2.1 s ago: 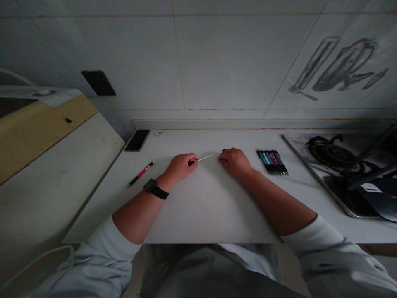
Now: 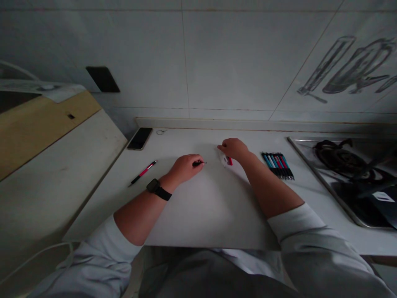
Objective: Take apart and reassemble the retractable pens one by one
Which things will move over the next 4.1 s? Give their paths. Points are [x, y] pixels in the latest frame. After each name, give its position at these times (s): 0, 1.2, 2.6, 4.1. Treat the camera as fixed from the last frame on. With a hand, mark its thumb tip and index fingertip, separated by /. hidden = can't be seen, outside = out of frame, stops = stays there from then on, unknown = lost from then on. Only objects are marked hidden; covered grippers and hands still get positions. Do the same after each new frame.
black pen grip section: [197, 163] [196, 160] [205, 153] [205, 145]
small pen spring: [205, 162] [214, 159] hidden [217, 160]
left hand: [203, 165]/[203, 165] [204, 162]/[205, 160] [199, 156]/[198, 161] [195, 151]/[193, 162]
right hand: [219, 146]/[224, 151] [217, 157]/[215, 159] [207, 148]/[213, 158] [209, 146]/[207, 145]

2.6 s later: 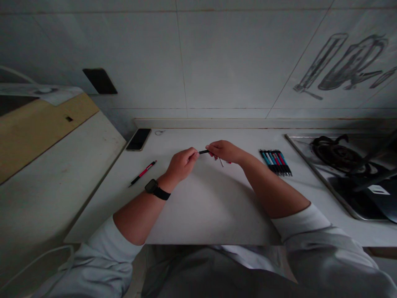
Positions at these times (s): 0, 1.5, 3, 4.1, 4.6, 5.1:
black pen grip section: [203, 151] [203, 144] [200, 156] stops
silver pen tip cone: [198, 153] [194, 152] hidden [189, 158] stops
left hand: [197, 155]/[197, 160] [194, 150]/[192, 162] [195, 165]/[189, 172] [206, 183]/[199, 186] [210, 183]/[203, 187] [205, 167]/[198, 166]
right hand: [206, 147]/[212, 156] [207, 145]/[205, 144] [201, 160]/[200, 152] [214, 182]/[217, 187] [216, 181]/[220, 186] [215, 177]/[216, 181]

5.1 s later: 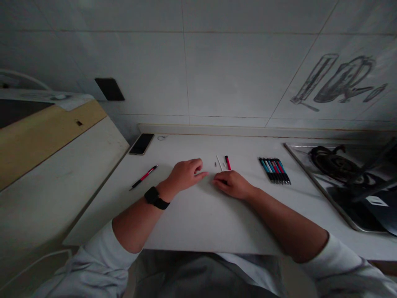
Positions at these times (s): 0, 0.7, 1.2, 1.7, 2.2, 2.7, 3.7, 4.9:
black pen grip section: [199, 164] [200, 164] [209, 163] [212, 165] [210, 167] [210, 167] [209, 167] [205, 164]
silver pen tip cone: [190, 164] [190, 164] [196, 162] [202, 165] [204, 165] [203, 168] [202, 166] [200, 165]
left hand: [205, 173]/[199, 172] [190, 165]/[194, 165] [196, 164]/[197, 163] [203, 168]/[203, 167] [204, 167]/[202, 166] [204, 167]/[202, 172] [203, 167]/[202, 167] [202, 167]/[202, 166]
right hand: [215, 183]/[216, 187] [202, 164]/[198, 164] [210, 165]/[209, 163] [216, 168]/[212, 166] [214, 170]/[211, 167] [214, 169]/[212, 168] [214, 169]/[213, 168] [222, 163]/[217, 160]

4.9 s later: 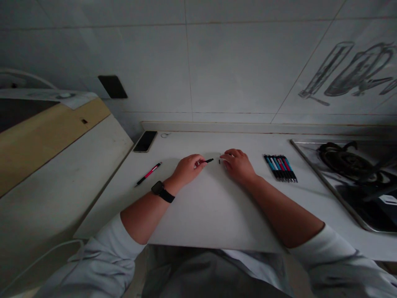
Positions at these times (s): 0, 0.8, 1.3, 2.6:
right hand: [225, 160]/[221, 157] [218, 160]/[217, 161] [215, 163]/[214, 165] [208, 175]/[208, 176]

